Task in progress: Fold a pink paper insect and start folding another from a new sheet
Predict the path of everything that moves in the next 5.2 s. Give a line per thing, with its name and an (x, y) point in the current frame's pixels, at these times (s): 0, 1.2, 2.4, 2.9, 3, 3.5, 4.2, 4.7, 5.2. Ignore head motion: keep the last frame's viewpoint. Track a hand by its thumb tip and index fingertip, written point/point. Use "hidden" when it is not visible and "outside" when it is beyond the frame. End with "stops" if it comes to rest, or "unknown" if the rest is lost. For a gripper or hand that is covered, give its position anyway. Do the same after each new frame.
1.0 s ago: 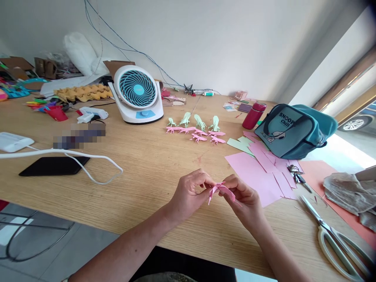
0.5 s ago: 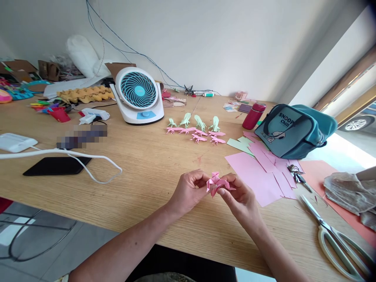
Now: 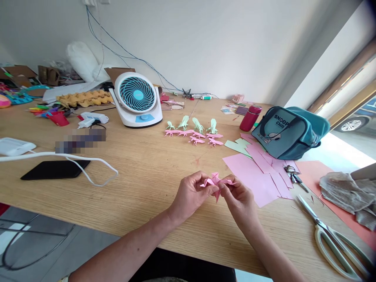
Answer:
pink origami insect: (216, 183) (211, 187) (207, 183) (207, 183) (207, 183) (209, 184) (211, 184) stops
right hand: (220, 183)/(220, 188) (216, 186)/(218, 190) (219, 196)/(210, 191) (219, 194)/(213, 191) (220, 194)/(214, 192) (216, 185)/(217, 190) (217, 184)/(220, 185) (220, 182)/(221, 174) (217, 183)/(217, 188)

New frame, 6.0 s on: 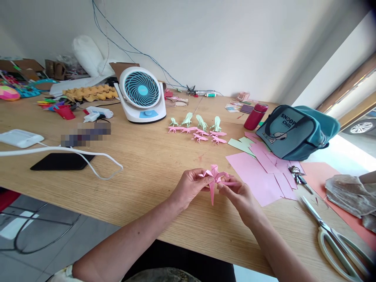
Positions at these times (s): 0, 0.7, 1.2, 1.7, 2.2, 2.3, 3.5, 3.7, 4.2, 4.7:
pink origami insect: (214, 178) (221, 184) (223, 182) (227, 184) (227, 184) (228, 184) (226, 181) (227, 181) stops
left hand: (218, 177)/(216, 182) (221, 185)/(214, 185) (217, 187)/(211, 185) (218, 188)/(225, 190) (219, 190)/(224, 190) (219, 189)/(224, 190) (222, 180)/(214, 181) (221, 180)/(218, 185) (224, 184)/(217, 188) (225, 184)/(219, 189)
right hand: (219, 182)/(217, 187) (217, 190)/(218, 187) (218, 185)/(219, 185) (223, 179)/(224, 188) (221, 182)/(225, 189) (221, 183)/(225, 188) (216, 186)/(220, 182) (218, 185)/(222, 182) (218, 184)/(223, 183) (219, 186)/(224, 184)

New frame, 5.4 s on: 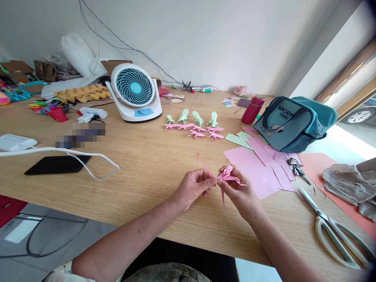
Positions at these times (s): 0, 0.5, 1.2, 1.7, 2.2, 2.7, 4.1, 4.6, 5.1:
pink origami insect: (225, 176) (224, 176) (219, 173) (219, 178) (208, 172) (209, 177) (210, 184) (211, 181) (219, 174)
left hand: (220, 179)/(214, 184) (221, 181)/(215, 181) (216, 174)/(209, 180) (217, 184)/(215, 180) (216, 174)/(210, 179) (220, 180)/(216, 182) (204, 164)/(211, 186) (204, 163)/(210, 175) (212, 177)/(213, 166)
right hand: (216, 180)/(222, 175) (218, 179)/(221, 176) (219, 177)/(218, 175) (220, 183)/(224, 175) (217, 186)/(216, 181) (217, 177)/(217, 184) (224, 193)/(218, 193) (222, 181)/(222, 185) (225, 172)/(229, 183)

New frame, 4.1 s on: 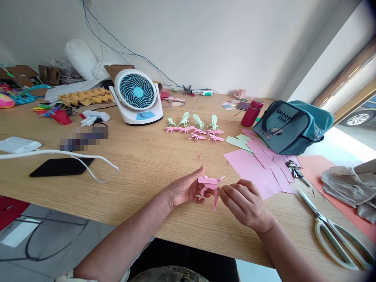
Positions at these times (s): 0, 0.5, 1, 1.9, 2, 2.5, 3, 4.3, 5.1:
pink origami insect: (210, 186) (211, 183) (220, 176) (220, 187) (219, 181) (209, 194) (212, 190) (210, 191) (210, 192)
left hand: (205, 166)/(212, 187) (204, 165)/(211, 177) (213, 179)/(213, 168) (223, 191)/(220, 185) (221, 183)/(216, 177) (218, 183)/(218, 189) (219, 184)/(210, 187) (213, 182)/(209, 188) (222, 182)/(216, 187)
right hand: (224, 195)/(219, 194) (223, 183)/(223, 186) (225, 174)/(229, 185) (221, 188)/(218, 197) (220, 182)/(221, 194) (222, 191)/(215, 190) (232, 180)/(222, 175) (218, 183)/(214, 184) (221, 185)/(220, 186)

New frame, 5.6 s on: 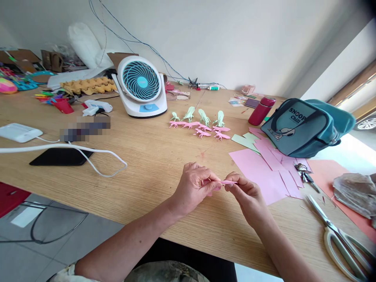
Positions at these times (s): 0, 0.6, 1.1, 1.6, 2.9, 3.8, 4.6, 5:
pink origami insect: (221, 185) (222, 190) (222, 191) (223, 193) (223, 193) (221, 194) (222, 192) (221, 190)
left hand: (225, 183)/(221, 187) (225, 189)/(224, 191) stops
right hand: (228, 182)/(226, 188) (226, 187)/(228, 197) (226, 188)/(227, 196) (226, 190)/(227, 197) (226, 193)/(226, 195) (222, 191)/(226, 193) (224, 188)/(223, 194) (224, 189)/(226, 196)

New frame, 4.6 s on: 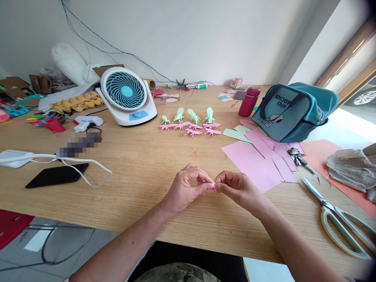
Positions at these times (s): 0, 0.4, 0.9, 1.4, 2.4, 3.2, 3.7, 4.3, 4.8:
pink origami insect: (212, 187) (212, 186) (210, 184) (210, 184) (204, 181) (205, 181) (208, 184) stops

